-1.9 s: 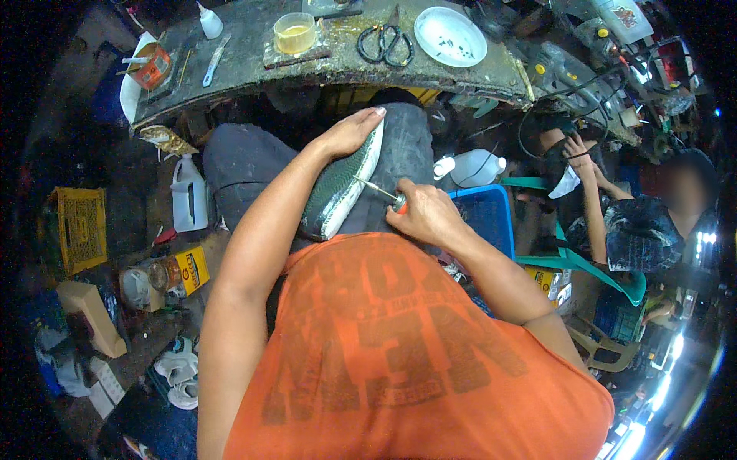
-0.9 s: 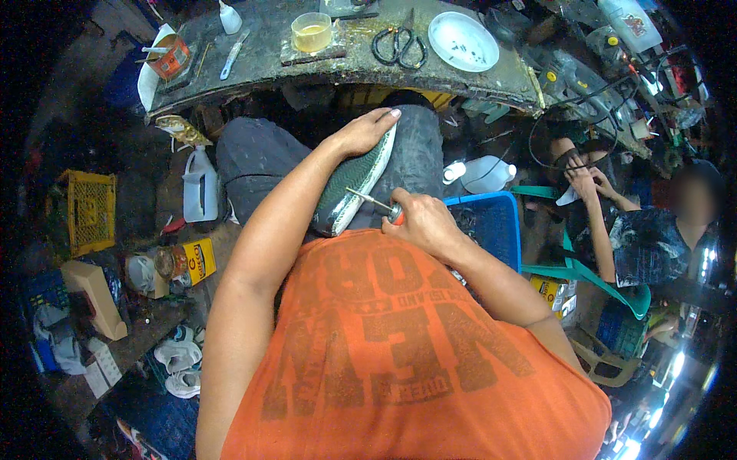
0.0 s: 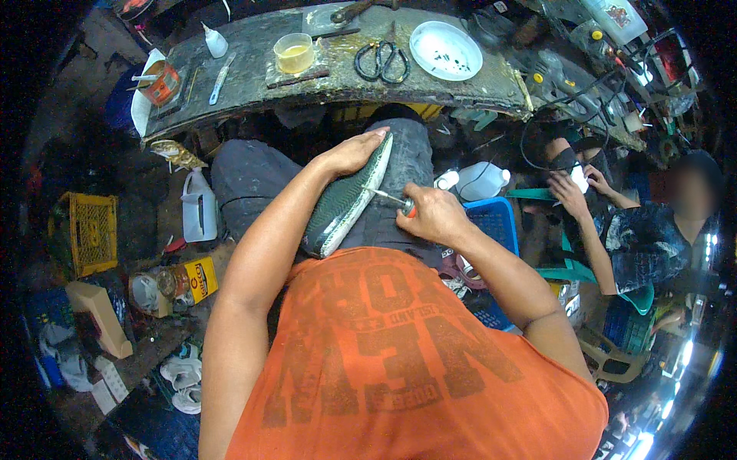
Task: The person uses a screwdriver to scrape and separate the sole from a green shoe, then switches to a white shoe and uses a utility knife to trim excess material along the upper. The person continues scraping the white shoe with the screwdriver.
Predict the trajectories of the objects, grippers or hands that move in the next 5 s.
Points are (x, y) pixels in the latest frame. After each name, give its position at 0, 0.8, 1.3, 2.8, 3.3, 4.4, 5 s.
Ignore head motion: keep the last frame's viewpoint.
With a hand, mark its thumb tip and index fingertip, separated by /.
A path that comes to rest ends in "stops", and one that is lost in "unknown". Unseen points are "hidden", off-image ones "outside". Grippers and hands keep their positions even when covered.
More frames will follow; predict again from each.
green knit shoe: hidden (339, 186) (348, 190) (354, 190) (354, 191) (355, 190) (325, 181)
orange-handled screwdriver: (407, 206) (420, 199) (405, 212) (400, 233) (399, 235) (399, 237) (412, 222)
right hand: (401, 215)/(412, 198) (406, 210)/(417, 192) (397, 223)/(406, 207) (393, 241)/(403, 224) (392, 245)/(402, 226) (390, 245)/(402, 229) (399, 232)/(410, 220)

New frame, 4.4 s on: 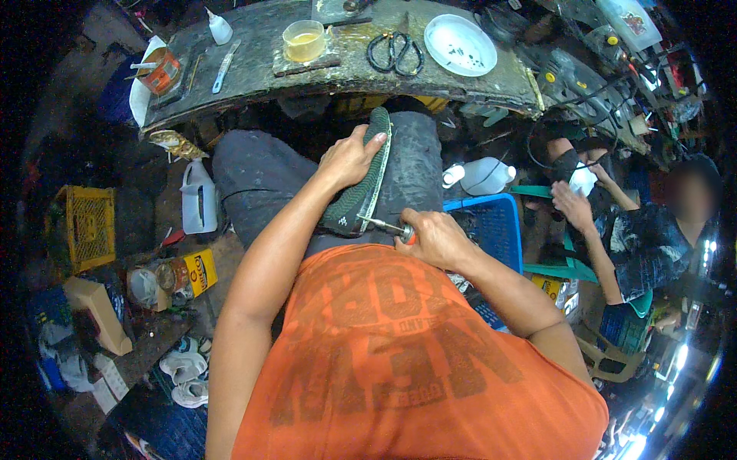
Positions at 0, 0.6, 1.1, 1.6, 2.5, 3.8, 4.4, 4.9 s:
green knit shoe: (362, 184) (331, 174) (366, 148) (349, 181) (354, 182) (373, 160) (381, 162) (380, 161)
orange-handled screwdriver: (407, 233) (420, 218) (429, 201) (413, 203) (404, 208) (426, 198) stops
left hand: (383, 135)/(363, 128) (327, 207)/(311, 202) (374, 163)/(365, 156) (340, 158)/(342, 176) (339, 152)/(344, 173) (381, 121)/(375, 144) (392, 117)/(388, 140) (396, 116)/(393, 137)
right hand: (398, 242)/(410, 225) (407, 228)/(417, 216) (412, 210)/(424, 200) (399, 212)/(408, 198) (396, 215)/(401, 203) (412, 204)/(421, 196) (411, 201)/(415, 196) (409, 200)/(415, 191)

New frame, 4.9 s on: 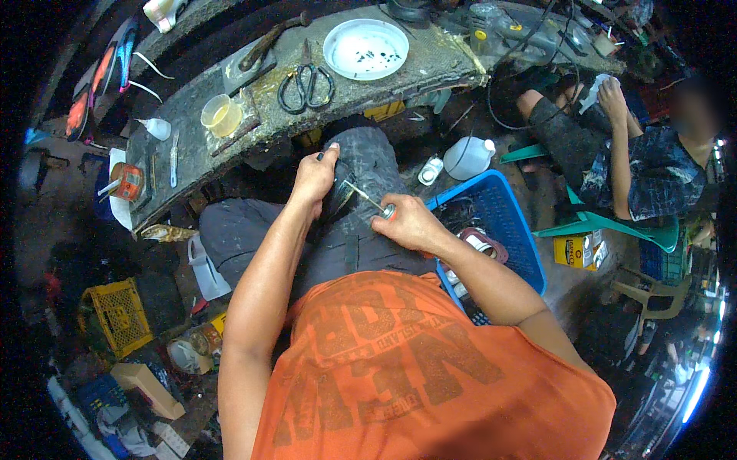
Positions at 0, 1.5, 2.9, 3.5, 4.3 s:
green knit shoe: (337, 192) (333, 213) (336, 228) (338, 225) (335, 221)
orange-handled screwdriver: (387, 212) (403, 207) (397, 223) (400, 214) (396, 209)
left hand: (336, 144)/(343, 164) (349, 157)/(339, 169) (348, 173)/(339, 189) (348, 173)/(341, 181) (343, 160)/(332, 178)
right hand: (374, 221)/(383, 207) (381, 208)/(396, 213) (386, 230)/(398, 221) (389, 222)/(397, 217) (381, 218)/(396, 206)

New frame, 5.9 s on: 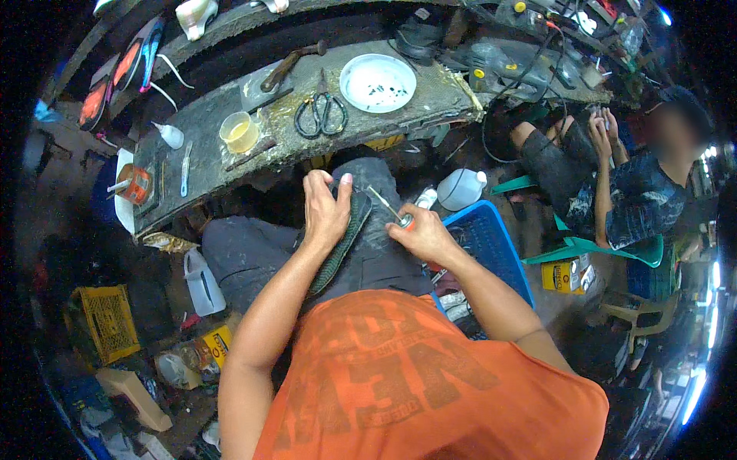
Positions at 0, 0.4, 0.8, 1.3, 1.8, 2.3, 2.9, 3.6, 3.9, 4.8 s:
orange-handled screwdriver: (404, 221) (405, 228) (408, 229) (412, 227) (408, 225) (398, 235) (390, 240) (387, 227) (388, 231) (387, 244)
left hand: (344, 172)/(331, 184) (360, 191)/(357, 194) (316, 169)/(308, 162) (275, 169)/(283, 161) (336, 215)/(327, 208) (336, 208)/(322, 224) (341, 207)/(321, 214) (337, 197)/(316, 206) (336, 195)/(317, 207) (333, 192)/(318, 205)
right hand: (388, 229)/(401, 218) (390, 235)/(404, 223) (391, 238)/(404, 227) (395, 234)/(409, 228) (390, 232)/(404, 225) (378, 242)/(397, 231) (380, 247)/(394, 235) (377, 233)/(391, 219) (380, 237)/(392, 225) (378, 249)/(388, 236)

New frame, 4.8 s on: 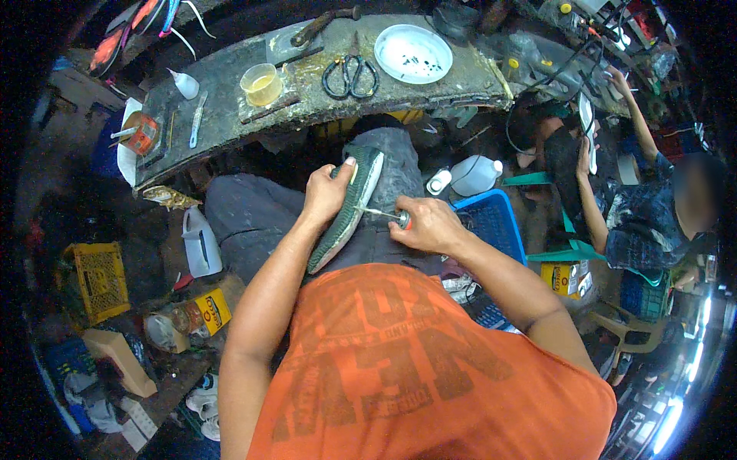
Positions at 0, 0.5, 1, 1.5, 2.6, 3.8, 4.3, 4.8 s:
green knit shoe: (350, 208) (352, 207) (353, 205) (351, 205) (351, 191) (336, 189) (335, 186) (341, 183)
orange-handled screwdriver: (402, 219) (403, 215) (402, 225) (397, 215) (389, 231) (384, 225) (387, 223) (401, 205)
left hand: (353, 158)/(333, 170) (355, 156)/(332, 165) (353, 155)/(331, 165) (353, 158)/(326, 158) (347, 241)/(335, 202) (345, 236)/(334, 203) (342, 228)/(329, 195) (352, 220)/(342, 191)
right hand: (392, 223)/(403, 210) (391, 222)/(404, 210) (392, 230)/(401, 215) (387, 221)/(397, 207) (378, 238)/(391, 225) (373, 232)/(387, 221) (373, 230)/(386, 217) (385, 212)/(395, 207)

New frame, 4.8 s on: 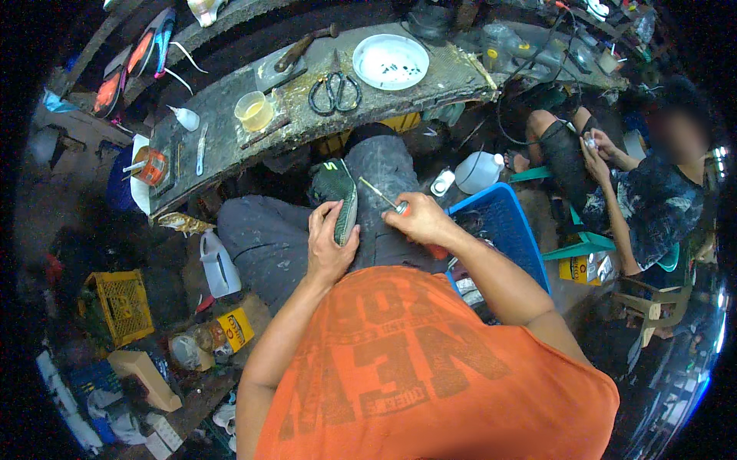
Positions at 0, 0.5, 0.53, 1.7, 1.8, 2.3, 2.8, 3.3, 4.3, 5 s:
green knit shoe: (339, 193) (339, 195) (339, 196) (346, 183) (353, 176) (351, 182) (350, 180) (351, 178) (351, 176) (362, 188)
left hand: (354, 228)/(341, 201) (357, 229)/(345, 204) (357, 229)/(345, 204) (361, 207)/(348, 181) (365, 203)/(356, 179) (365, 202)/(355, 178) (360, 202)/(356, 178) (361, 204)/(357, 180) (364, 205)/(359, 178) (366, 199)/(367, 175)

